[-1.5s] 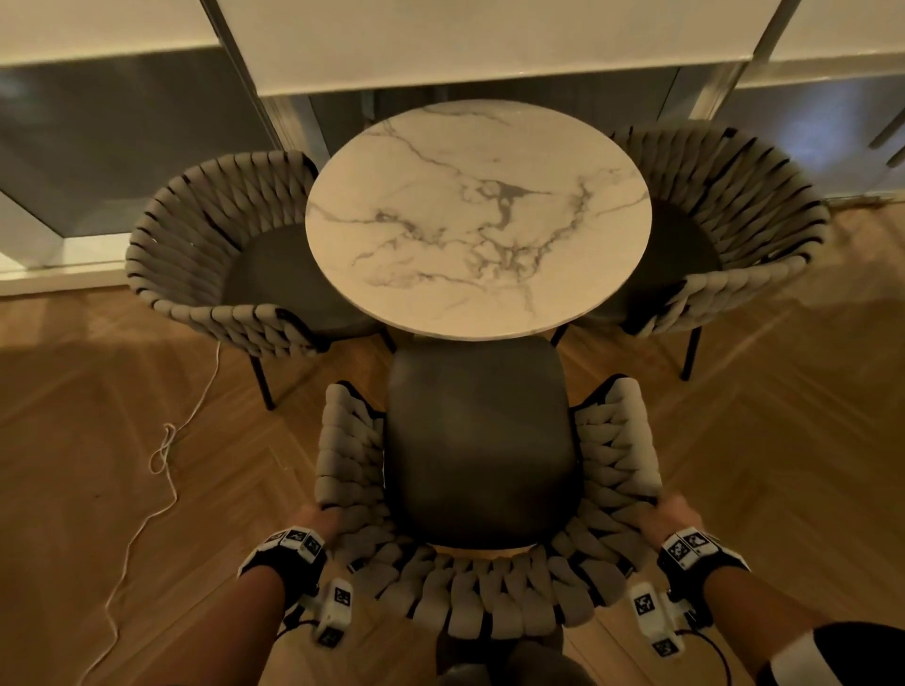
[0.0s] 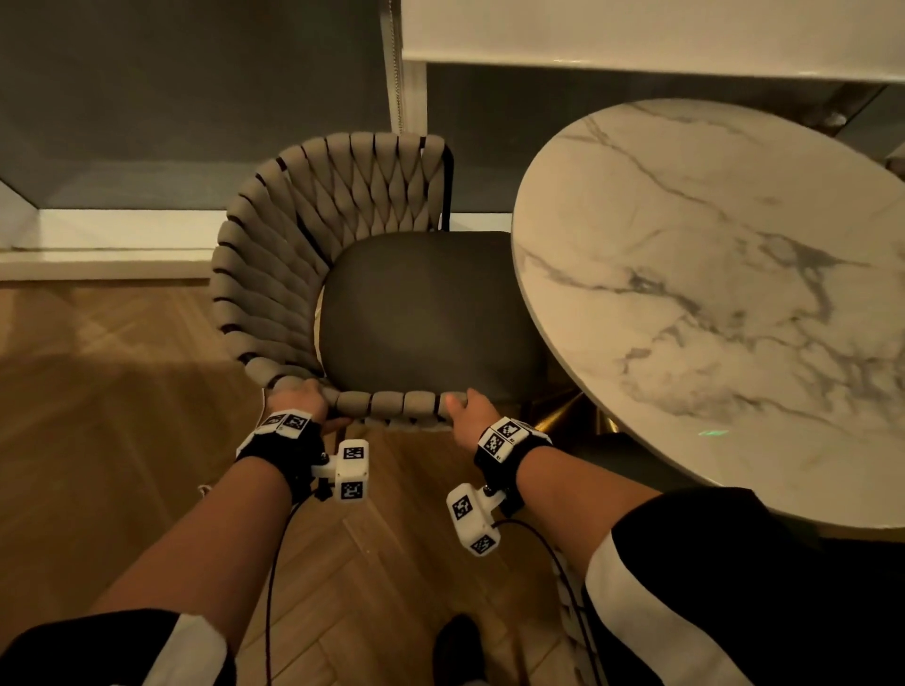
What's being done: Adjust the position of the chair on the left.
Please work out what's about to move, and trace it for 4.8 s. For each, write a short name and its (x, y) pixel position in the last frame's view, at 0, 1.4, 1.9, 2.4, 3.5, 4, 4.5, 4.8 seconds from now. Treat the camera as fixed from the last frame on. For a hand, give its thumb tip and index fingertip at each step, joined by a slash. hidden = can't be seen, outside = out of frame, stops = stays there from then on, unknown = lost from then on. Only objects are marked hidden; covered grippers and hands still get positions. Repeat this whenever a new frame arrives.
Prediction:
grey woven armchair: (601, 488) outside outside outside outside hidden hidden hidden
left hand: (317, 385)/(316, 392) outside outside outside outside outside outside outside
right hand: (452, 392)/(471, 389) outside unknown

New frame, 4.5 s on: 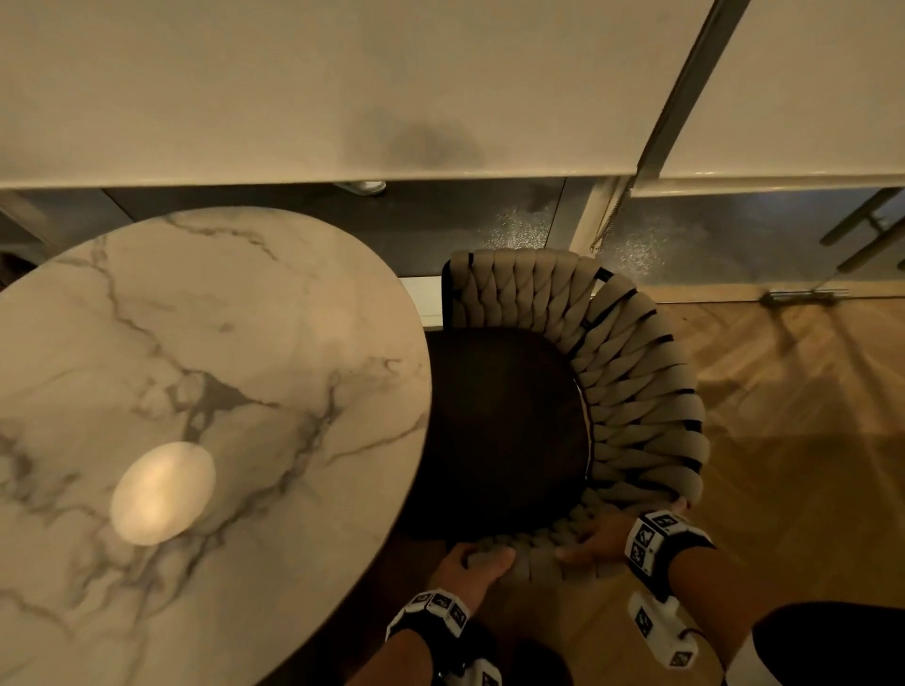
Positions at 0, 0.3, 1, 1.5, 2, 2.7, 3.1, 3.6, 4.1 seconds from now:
grey woven armchair: (544, 410) (546, 411) (565, 373) (566, 378) (551, 388) (542, 392) (542, 392) (544, 397) (544, 401)
left hand: (515, 554)/(486, 554) (531, 573)/(492, 556) (564, 504)/(511, 490) (560, 518)/(526, 506) (535, 532)/(501, 523) (525, 538)/(494, 535) (520, 539)/(492, 533) (519, 543)/(491, 532) (519, 542)/(488, 526)
right hand: (553, 565)/(576, 531) (583, 598)/(579, 535) (612, 515)/(624, 480) (670, 469)/(708, 438) (652, 482)/(709, 449) (642, 483)/(701, 452) (643, 483)/(702, 460) (642, 490)/(702, 464) (643, 494)/(705, 469)

